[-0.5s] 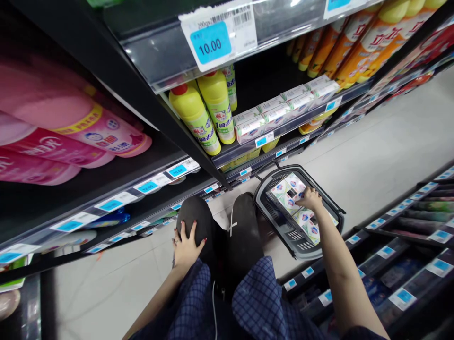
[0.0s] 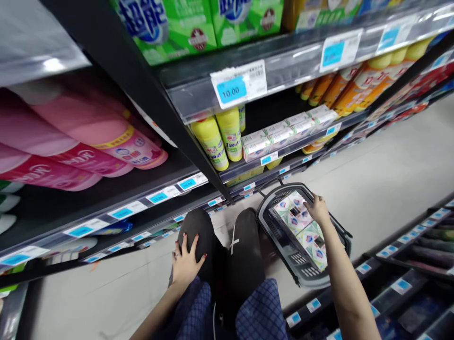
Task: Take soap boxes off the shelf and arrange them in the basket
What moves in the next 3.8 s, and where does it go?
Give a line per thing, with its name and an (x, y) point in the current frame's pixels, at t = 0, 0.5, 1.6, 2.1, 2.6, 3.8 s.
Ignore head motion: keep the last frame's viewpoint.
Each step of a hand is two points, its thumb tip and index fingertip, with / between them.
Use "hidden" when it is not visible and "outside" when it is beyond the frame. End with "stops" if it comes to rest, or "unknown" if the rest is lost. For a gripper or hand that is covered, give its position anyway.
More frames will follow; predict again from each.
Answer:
white and pink soap box: (253, 140) (252, 142) hidden (230, 262) (190, 242) (192, 241)
white and pink soap box: (257, 149) (256, 150) (262, 257) (266, 267) hidden (304, 217)
black and grey shopping basket: (302, 234) (294, 241) stops
right hand: (305, 201)/(312, 193) (260, 153)/(248, 133) (258, 270)/(240, 266) (241, 320)/(249, 266) unknown

